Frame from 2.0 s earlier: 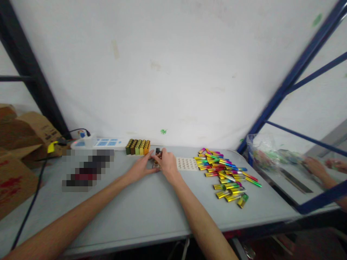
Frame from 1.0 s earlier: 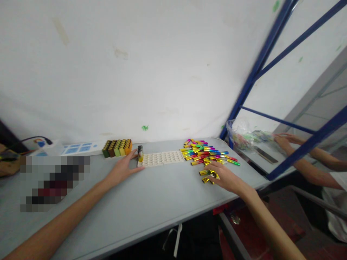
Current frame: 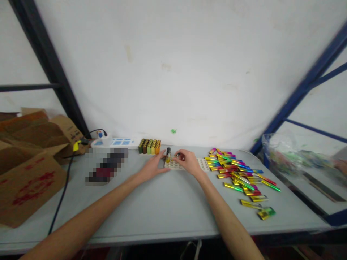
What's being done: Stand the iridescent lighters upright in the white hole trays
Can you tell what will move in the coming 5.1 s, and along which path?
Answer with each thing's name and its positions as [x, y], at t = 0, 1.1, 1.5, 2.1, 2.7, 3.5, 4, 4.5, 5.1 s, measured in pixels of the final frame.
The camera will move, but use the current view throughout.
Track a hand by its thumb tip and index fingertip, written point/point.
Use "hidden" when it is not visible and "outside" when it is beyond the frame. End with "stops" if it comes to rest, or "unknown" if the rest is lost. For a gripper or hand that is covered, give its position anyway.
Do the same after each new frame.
gold and silver iridescent lighter: [178, 157] [169, 160] [168, 159] [168, 159] [169, 158] [169, 158] [169, 158] [169, 158] hidden
green and gold iridescent lighter: hidden hidden hidden hidden hidden [230, 160] [207, 158] [173, 158] [171, 161]
right hand: [173, 159]/[175, 157] [171, 160]/[168, 154] [170, 160]/[165, 154] [169, 159]/[166, 153] [194, 154]/[191, 152] [233, 167]/[229, 162] [206, 158]/[208, 157] [172, 159]/[171, 153] [165, 160]/[173, 159]

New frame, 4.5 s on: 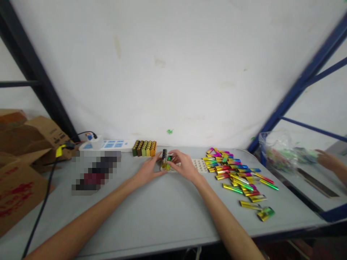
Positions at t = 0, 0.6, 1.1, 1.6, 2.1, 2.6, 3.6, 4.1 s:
green and gold iridescent lighter: [169, 161] [166, 164] [162, 164] [162, 162] [164, 164] stops
gold and silver iridescent lighter: hidden hidden hidden hidden hidden [249, 202] [241, 182] [189, 159]
right hand: [167, 162]/[167, 156] [160, 164]/[168, 162] [157, 167]/[165, 162] [158, 167]/[165, 163] [196, 164]/[196, 164] [261, 211]/[248, 197] [235, 181]/[234, 177] [188, 158]/[188, 157]

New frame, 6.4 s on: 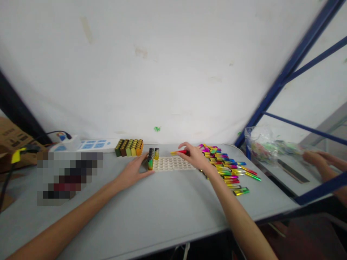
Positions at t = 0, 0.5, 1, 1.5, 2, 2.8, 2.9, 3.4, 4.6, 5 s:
red and gold iridescent lighter: [180, 152] [162, 157] [163, 156] [163, 155] [162, 155] [157, 156] stops
magenta and gold iridescent lighter: hidden hidden hidden hidden hidden hidden hidden [201, 150] [195, 142] [178, 149]
right hand: [178, 153]/[178, 149] [156, 158]/[157, 157] [162, 157]/[163, 153] [156, 156]/[162, 154] [155, 155]/[160, 156] [171, 152]/[169, 152] [178, 150]/[177, 150] [194, 152]/[196, 148] [197, 145]/[195, 144] [181, 148]/[182, 144]

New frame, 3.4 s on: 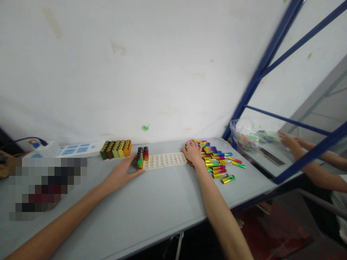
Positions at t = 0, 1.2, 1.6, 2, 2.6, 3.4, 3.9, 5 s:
magenta and gold iridescent lighter: [190, 146] [184, 139] [166, 147] [165, 151] [160, 153] [149, 157] [148, 157] [146, 157]
right hand: [183, 148]/[185, 144] [185, 141]/[184, 141] [169, 146]/[170, 142] [165, 147]/[163, 145] [155, 158]/[159, 154] [147, 158]/[151, 155] [147, 160]/[147, 156] unknown

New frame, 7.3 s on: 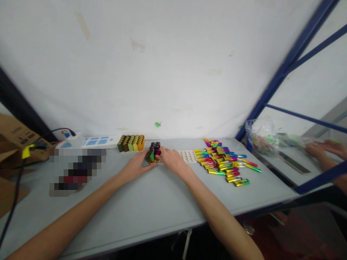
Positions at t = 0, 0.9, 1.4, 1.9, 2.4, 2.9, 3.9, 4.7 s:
gold iridescent lighter: hidden [199, 153] [186, 148] [165, 158] [162, 158] [160, 157] [157, 159] [157, 159]
right hand: [157, 158]/[161, 153] [197, 147]/[197, 151] [186, 146]/[183, 144] [163, 160]/[164, 153] [157, 160]/[158, 156] [162, 156]/[162, 150] [159, 160]/[152, 155] [174, 148]/[171, 143]

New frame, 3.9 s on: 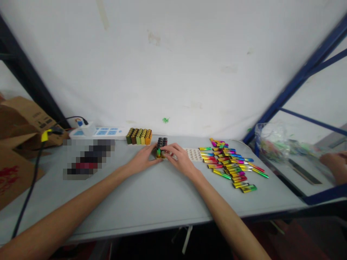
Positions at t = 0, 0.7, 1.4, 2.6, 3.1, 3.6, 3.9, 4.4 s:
pink and gold iridescent lighter: hidden [216, 141] [210, 142] [183, 139] [171, 147] stops
right hand: [165, 155]/[160, 149] [181, 144]/[178, 139] [212, 146]/[215, 146] [183, 140]/[184, 139] [169, 148]/[169, 146] [170, 148]/[169, 146] [173, 149]/[171, 142] [206, 151]/[205, 149]

